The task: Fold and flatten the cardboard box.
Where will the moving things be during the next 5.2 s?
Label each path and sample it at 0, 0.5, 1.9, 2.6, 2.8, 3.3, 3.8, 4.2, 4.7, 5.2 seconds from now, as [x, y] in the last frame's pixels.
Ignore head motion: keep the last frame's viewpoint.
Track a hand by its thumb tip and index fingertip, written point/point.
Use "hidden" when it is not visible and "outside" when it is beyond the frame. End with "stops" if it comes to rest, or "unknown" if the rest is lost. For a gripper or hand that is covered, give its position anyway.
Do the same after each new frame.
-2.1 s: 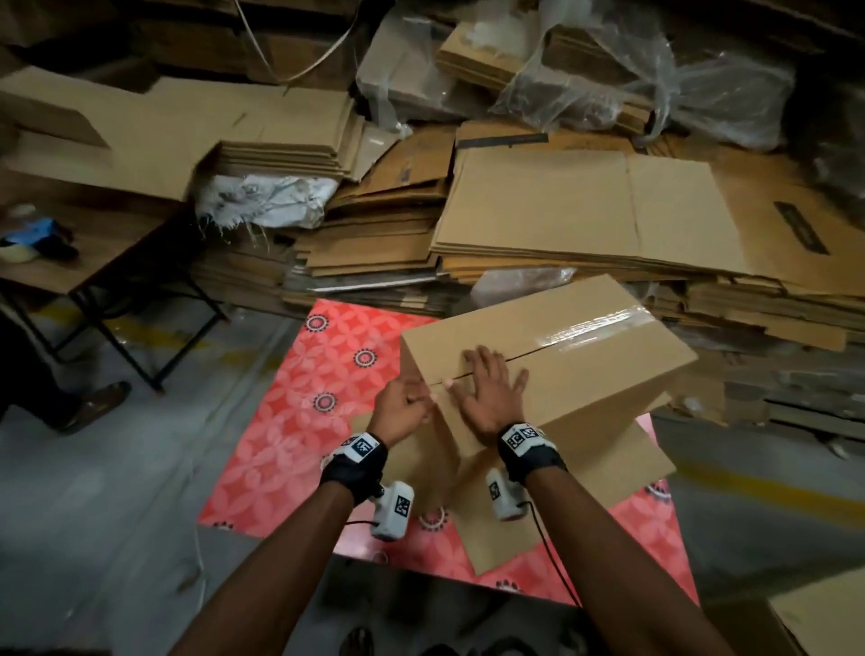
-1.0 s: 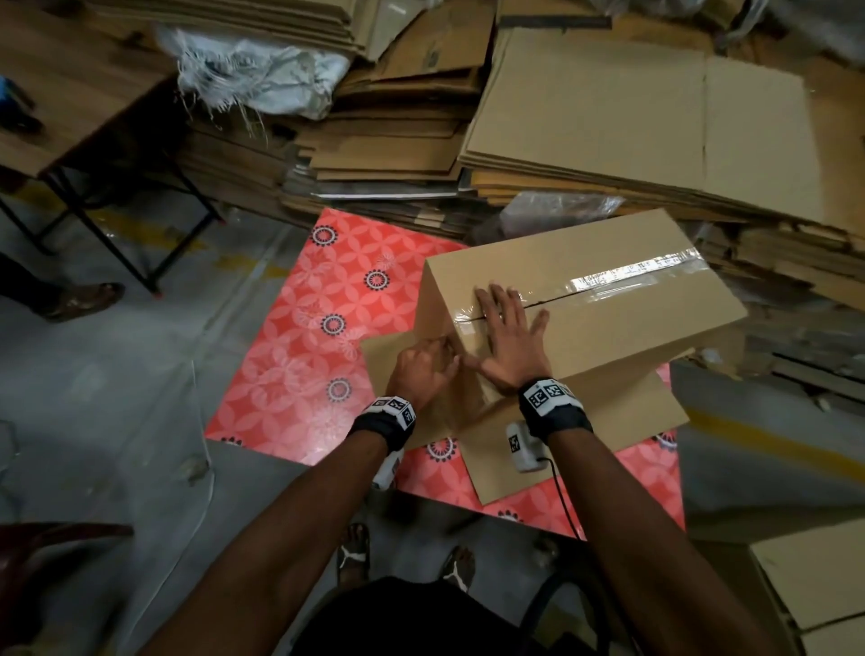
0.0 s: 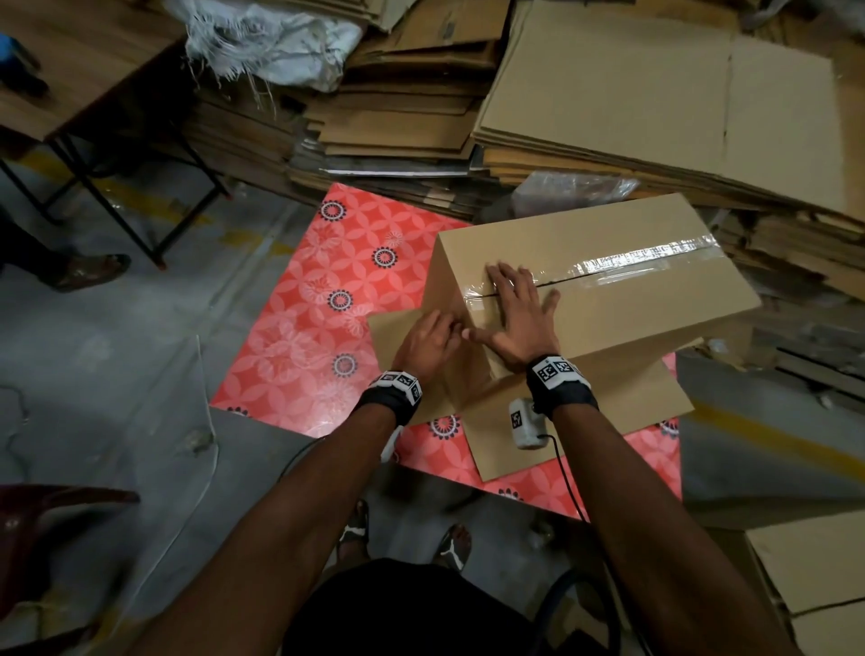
left hand: [460, 329]/[456, 324] [443, 323]/[445, 311] [446, 317]/[448, 313] [444, 315]/[444, 309] [449, 317]/[444, 318] [438, 319]/[431, 323] [445, 304]/[432, 311] [455, 311]/[447, 297] [456, 317]/[461, 316] [444, 302]/[448, 276]
right hand: [466, 331]/[494, 266] [465, 330]/[495, 265] [465, 331]/[493, 266] [467, 330]/[494, 266] [465, 331]/[493, 266] [465, 331]/[493, 266] [466, 330]/[493, 266] [465, 330]/[493, 267] [467, 328]/[471, 281] [467, 332]/[487, 309]

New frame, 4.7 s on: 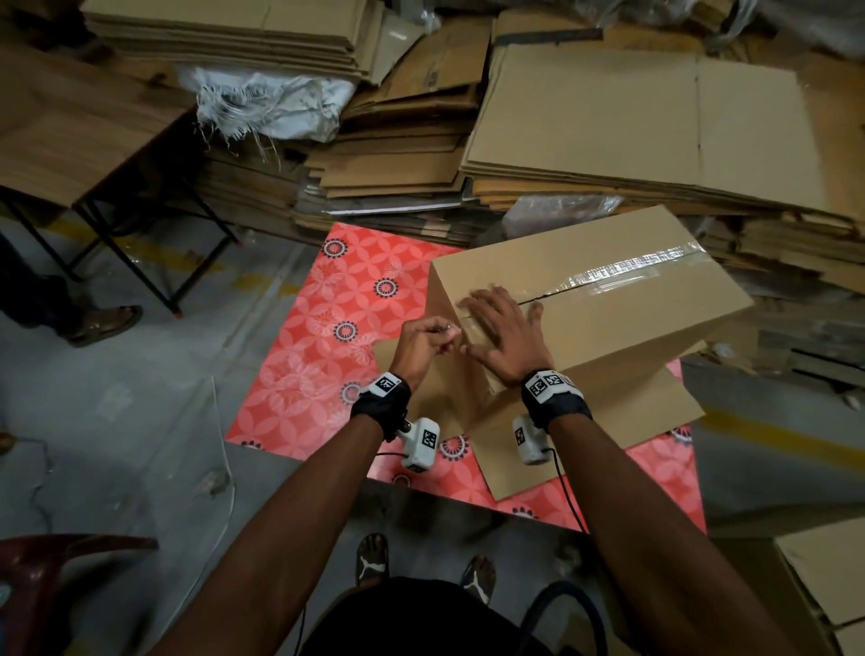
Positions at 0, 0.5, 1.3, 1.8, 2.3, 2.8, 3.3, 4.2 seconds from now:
brown cardboard box: [573, 326] [576, 328] [581, 329] [580, 331] [577, 359] [577, 363] [578, 370] [574, 372]
strip of clear packing tape: [578, 280] [588, 282] [592, 281] [602, 278] [618, 311] [623, 320] [631, 325] [637, 324]
left hand: [454, 337]/[459, 336] [441, 323]/[443, 299] [465, 336]/[459, 327] [493, 341]/[463, 294] [453, 327]/[439, 281] [506, 314]/[504, 309] [514, 328]/[520, 315] [511, 338]/[504, 305]
right hand: [465, 347]/[465, 302] [465, 350]/[482, 327] [480, 329]/[493, 311] [516, 302]/[518, 310] [503, 314]/[507, 323] [524, 315]/[511, 315] [514, 320]/[527, 324] [557, 321]/[561, 302]

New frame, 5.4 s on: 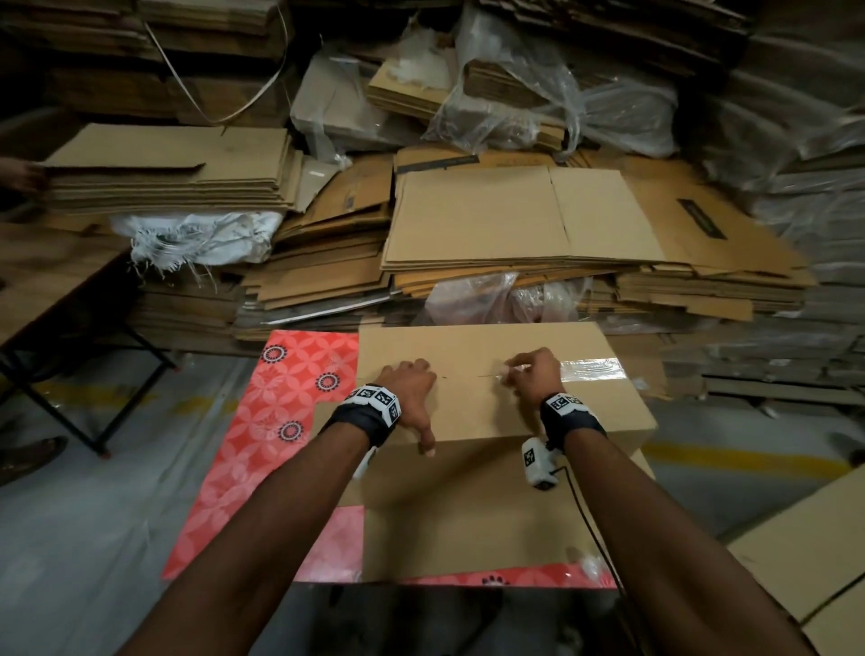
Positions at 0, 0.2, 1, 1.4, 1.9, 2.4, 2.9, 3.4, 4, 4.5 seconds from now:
brown cardboard box: [495, 426] [494, 426] [472, 427] [442, 427] [438, 429] stops
strip of clear packing tape: [562, 371] [564, 371] [537, 374] [487, 366] [499, 376] [487, 372] [516, 357] [515, 382] [528, 372] [567, 363]
left hand: [435, 453]/[428, 385] [436, 456]/[427, 390] [422, 451]/[440, 393] [384, 446]/[412, 388] [386, 448]/[410, 392] [430, 443]/[436, 362] [443, 439]/[466, 372] [441, 438]/[464, 377] [442, 439]/[463, 378] [461, 414]/[463, 378]
right hand: [505, 372]/[507, 372] [506, 385]/[512, 375] [487, 393]/[483, 374] [472, 364]/[473, 365] [476, 379]/[473, 376] [481, 377]/[474, 372] [520, 336]/[508, 355] [524, 380]/[512, 361] [527, 378]/[520, 379] [562, 364]/[559, 365]

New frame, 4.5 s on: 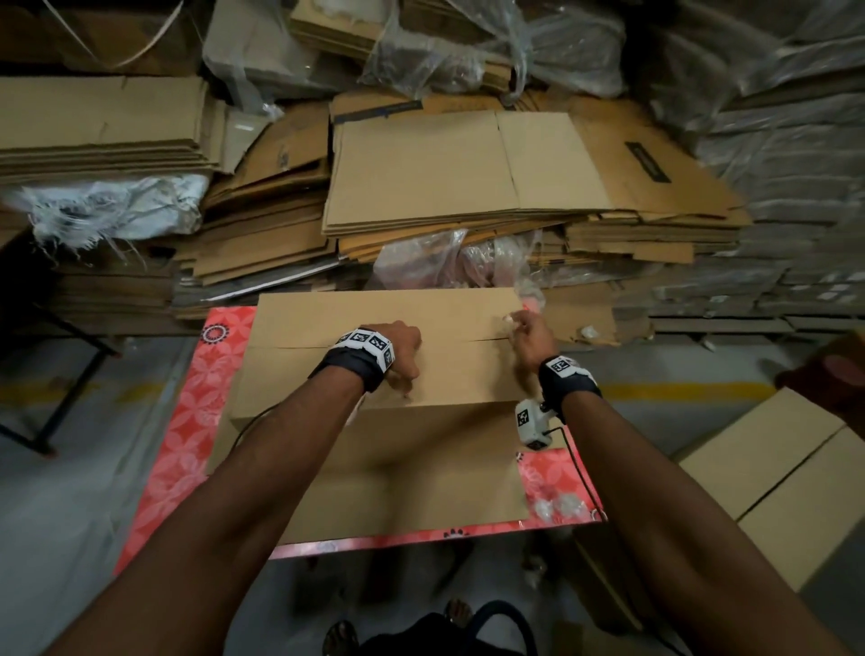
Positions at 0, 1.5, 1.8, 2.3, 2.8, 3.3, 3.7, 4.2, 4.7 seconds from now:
brown cardboard box: [381, 403] [377, 353] [369, 350] [361, 347] [355, 350] [353, 355] stops
strip of clear packing tape: [514, 322] [519, 335] [512, 336] [498, 365] [491, 380] [508, 409] [576, 495] [570, 500] [558, 507]
left hand: [408, 384]/[410, 346] [451, 376]/[449, 335] [488, 379]/[477, 333] [481, 377]/[475, 336] [475, 385]/[468, 346] [472, 387]/[468, 351] [475, 388]/[471, 364] stops
right hand: [508, 323]/[507, 324] [498, 339]/[496, 336] [498, 339]/[501, 340] [500, 373]/[490, 370] [494, 392]/[484, 382] [521, 420]/[521, 409] [576, 485]/[576, 480] [583, 494]/[585, 499] [554, 455]/[558, 463]

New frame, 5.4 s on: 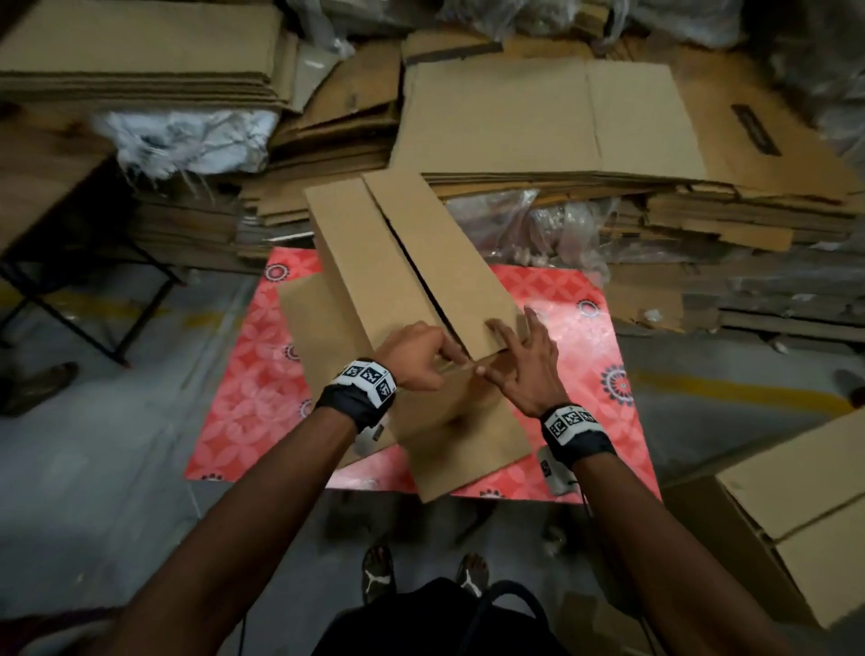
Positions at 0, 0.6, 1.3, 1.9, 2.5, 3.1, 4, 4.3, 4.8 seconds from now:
brown cardboard box: [406, 318] [401, 318] [427, 313] [423, 306] [402, 302] [420, 292] [428, 282] [452, 285] [447, 288]
left hand: [433, 379]/[464, 359] [442, 366]/[432, 319] [454, 365]/[455, 333] [427, 326]/[433, 328] [319, 379]/[346, 323] [432, 387]/[403, 331] [487, 348]/[455, 327] [494, 347]/[462, 326] [494, 348]/[486, 313]
right hand: [478, 369]/[492, 323] [462, 361]/[470, 326] [496, 338]/[525, 323] [470, 346]/[472, 322] [397, 348]/[417, 328] [461, 340]/[460, 316] [523, 305]/[530, 280] [599, 331]/[612, 327] [565, 326]/[590, 323]

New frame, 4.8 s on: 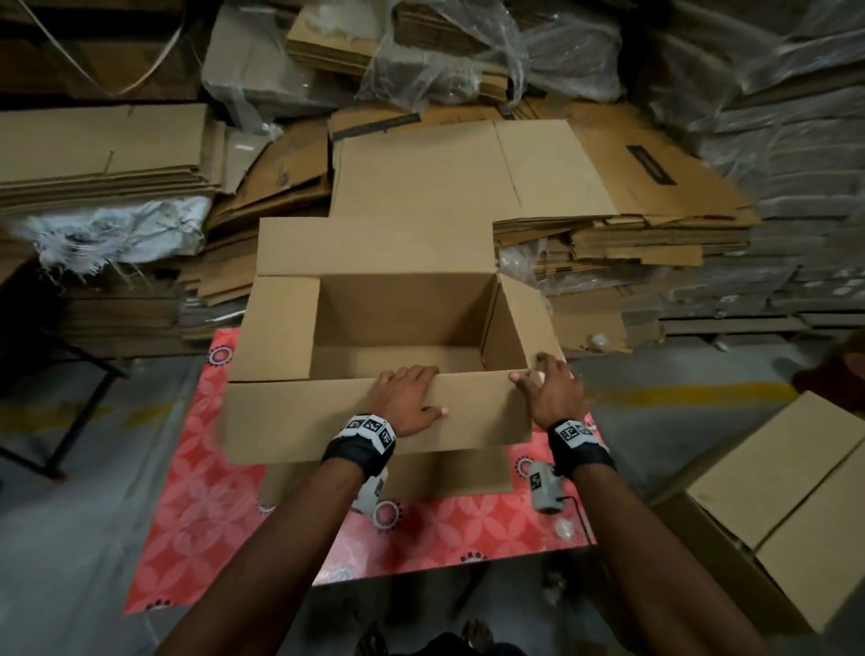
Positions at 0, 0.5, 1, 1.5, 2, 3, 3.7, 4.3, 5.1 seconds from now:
brown cardboard box: [392, 352] [398, 354] [384, 356] [370, 354] [364, 356] [396, 343] [376, 339] [370, 343] [410, 374]
left hand: [446, 405]/[434, 370] [358, 380]/[355, 376] [225, 376]/[207, 348] [274, 410]/[218, 387] [278, 469]/[282, 404] [331, 415]/[280, 397] [318, 417]/[237, 418] [308, 386]/[246, 330] [333, 351]/[301, 311]
right hand: [511, 371]/[535, 364] [382, 402]/[386, 376] [361, 421]/[353, 376] [299, 427]/[322, 377] [363, 457]/[341, 402] [489, 397]/[533, 383] [468, 409]/[502, 392] [453, 371]/[497, 309] [483, 343]/[510, 300]

